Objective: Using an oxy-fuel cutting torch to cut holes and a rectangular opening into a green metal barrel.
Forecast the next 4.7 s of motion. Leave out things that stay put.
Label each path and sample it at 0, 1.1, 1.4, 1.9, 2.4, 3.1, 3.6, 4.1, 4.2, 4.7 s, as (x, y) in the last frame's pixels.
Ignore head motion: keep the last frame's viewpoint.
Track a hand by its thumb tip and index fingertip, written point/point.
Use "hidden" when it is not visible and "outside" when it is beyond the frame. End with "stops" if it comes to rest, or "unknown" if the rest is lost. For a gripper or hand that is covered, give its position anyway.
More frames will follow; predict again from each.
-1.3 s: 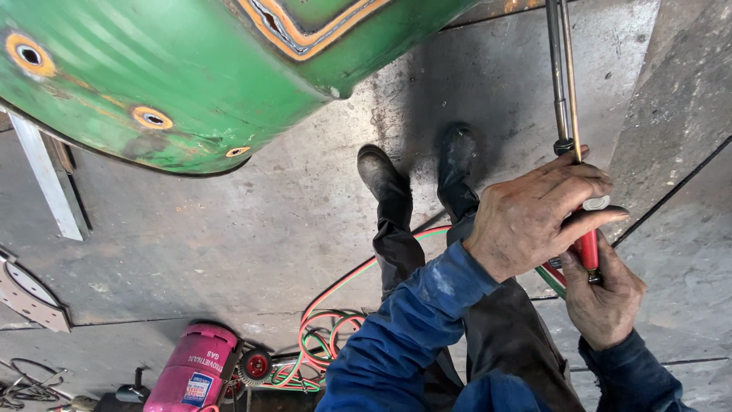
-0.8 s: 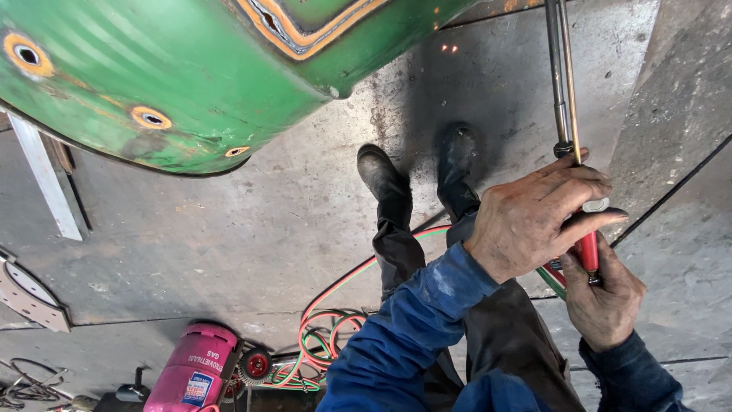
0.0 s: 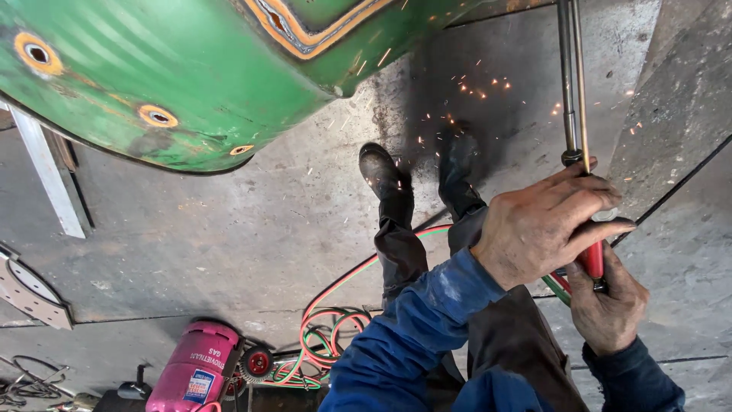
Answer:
oxy-fuel cutting torch with red handle: (578, 164) outside outside outside outside outside outside outside outside outside
left hand: (619, 237)/(603, 213) (316, 359)/(313, 335) (326, 387)/(325, 360) (349, 354)/(351, 351) (340, 352)/(343, 338) (331, 328)/(336, 314) (338, 344)/(344, 323) (369, 337)/(376, 330) (386, 364)/(387, 349) outside
right hand: (573, 263)/(595, 238) (704, 393)/(699, 379) outside outside outside outside outside outside outside outside

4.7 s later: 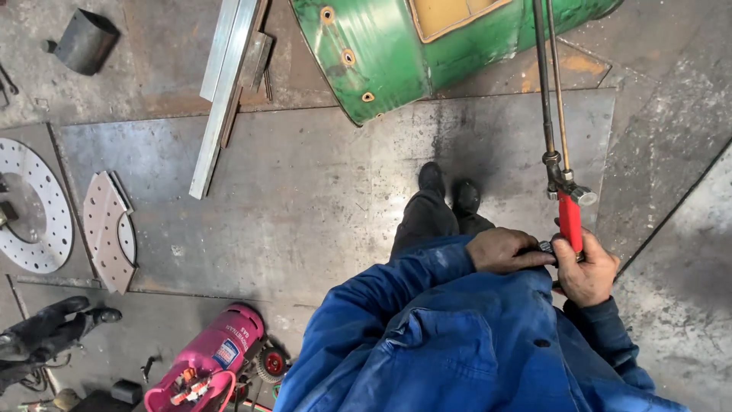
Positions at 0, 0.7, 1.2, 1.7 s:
oxy-fuel cutting torch with red handle: (563, 183) (410, 157) (282, 122) (274, 100)
left hand: (546, 261)/(535, 254) (381, 209)/(386, 190) (278, 156)/(286, 138) (269, 129)/(283, 131)
right hand: (559, 238)/(565, 222) (424, 212)/(419, 202) (334, 160)/(332, 163) (348, 129)/(348, 135)

